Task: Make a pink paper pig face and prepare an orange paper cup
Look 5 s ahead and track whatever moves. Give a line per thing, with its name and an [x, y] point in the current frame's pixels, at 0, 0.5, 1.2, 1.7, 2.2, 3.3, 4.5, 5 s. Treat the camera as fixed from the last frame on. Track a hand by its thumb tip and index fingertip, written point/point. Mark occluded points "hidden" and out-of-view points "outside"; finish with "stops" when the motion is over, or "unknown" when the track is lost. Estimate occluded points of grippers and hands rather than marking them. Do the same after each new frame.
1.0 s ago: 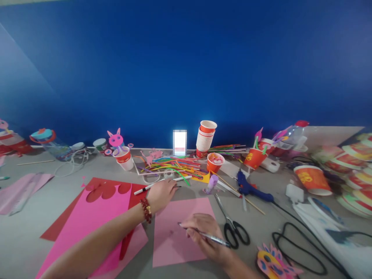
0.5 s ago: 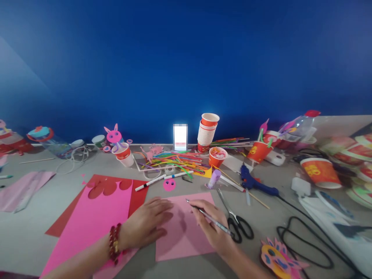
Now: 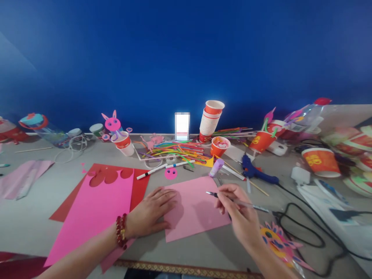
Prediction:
light pink paper sheet: [193, 207] [185, 209] [188, 208] [187, 201] [191, 199] [188, 203] [191, 197] [191, 197]
clear pen with black grip: [237, 202] [236, 228] [215, 233] [226, 226] [236, 212] [216, 214] [192, 223] [189, 225]
left hand: [170, 228]/[180, 202] [158, 225]/[171, 204] [164, 224]/[176, 204] [167, 217]/[177, 197] [170, 216]/[179, 195] [205, 175]/[204, 175] [169, 216]/[171, 209] [168, 217]/[171, 208]
right hand: [221, 193]/[220, 192] [229, 215]/[218, 204] [198, 218]/[190, 212] [215, 208]/[205, 196] [240, 205]/[224, 190] [213, 201]/[202, 192] [178, 224]/[177, 227] [177, 221]/[179, 228]

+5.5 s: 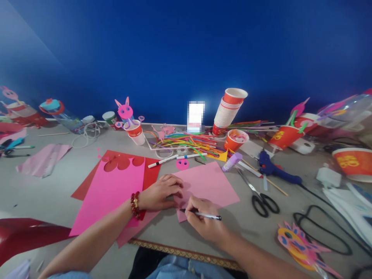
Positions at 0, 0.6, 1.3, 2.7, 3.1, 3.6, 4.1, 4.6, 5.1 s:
right hand: [190, 210]/[190, 217] [190, 209]/[190, 217] [190, 210]/[191, 218] [189, 212]/[191, 219] [190, 214]/[192, 219] [192, 216]/[195, 221] [193, 215]/[197, 220] [190, 209]/[191, 216] [189, 210]/[191, 217]

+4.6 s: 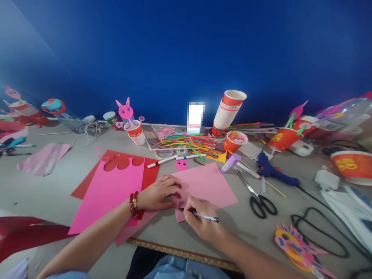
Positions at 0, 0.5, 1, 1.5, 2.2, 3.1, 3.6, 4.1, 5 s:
right hand: [188, 209]/[189, 216] [187, 210]/[189, 217] [187, 209]/[189, 216] [187, 210]/[189, 217] [189, 210]/[191, 217] [191, 213]/[194, 220] [191, 216]/[195, 221] [192, 217]/[195, 221] [192, 207]/[194, 215]

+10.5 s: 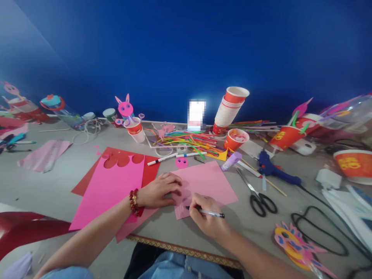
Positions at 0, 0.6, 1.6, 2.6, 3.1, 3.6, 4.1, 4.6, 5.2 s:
light pink paper sheet: [202, 188] [202, 188] [202, 188] [202, 188] [202, 188] [200, 194] [201, 202] stops
clear pen with black grip: [205, 212] [205, 213] [205, 214] [206, 214] [213, 208] [221, 208] [254, 196] [236, 192] [240, 191]
black pen cap: [200, 160] [200, 160] [200, 160] [200, 160] [200, 160] [200, 160] [200, 160] [200, 160] [204, 172]
left hand: [177, 204]/[181, 196] [177, 204]/[182, 196] [178, 203]/[182, 196] [178, 203]/[181, 196] [177, 204]/[182, 196] [177, 204]/[183, 198] [179, 202]/[179, 200] [194, 165]/[196, 165] [203, 171]/[207, 172]
right hand: [194, 206]/[195, 213] [194, 207]/[197, 214] [194, 211]/[199, 217] [194, 211]/[197, 217] [198, 203]/[198, 207] [216, 199]/[204, 191] [252, 193]/[241, 183] [227, 185]/[224, 185] [234, 185]/[228, 188]

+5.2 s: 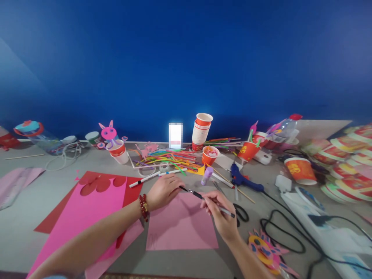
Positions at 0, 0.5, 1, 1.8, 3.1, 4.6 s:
light pink paper sheet: [181, 220] [181, 220] [181, 220] [189, 222] [199, 208] [199, 208]
clear pen with black grip: [212, 203] [210, 208] [181, 184] hidden [201, 217] [190, 174]
black pen cap: [183, 188] [187, 202] [173, 186] [175, 178] [176, 218] [179, 180]
white marker with blue band: [170, 172] [170, 172] [170, 172] [170, 172] [170, 172] [194, 216]
left hand: [181, 188]/[186, 188] [186, 201]/[188, 203] [171, 187]/[173, 186] [165, 175]/[165, 172] [177, 220]/[179, 219] [178, 217]/[176, 213]
right hand: [207, 198]/[203, 202] [205, 201]/[201, 205] [197, 195]/[190, 198] [188, 211]/[194, 219] [188, 207]/[188, 220] [185, 207]/[180, 208]

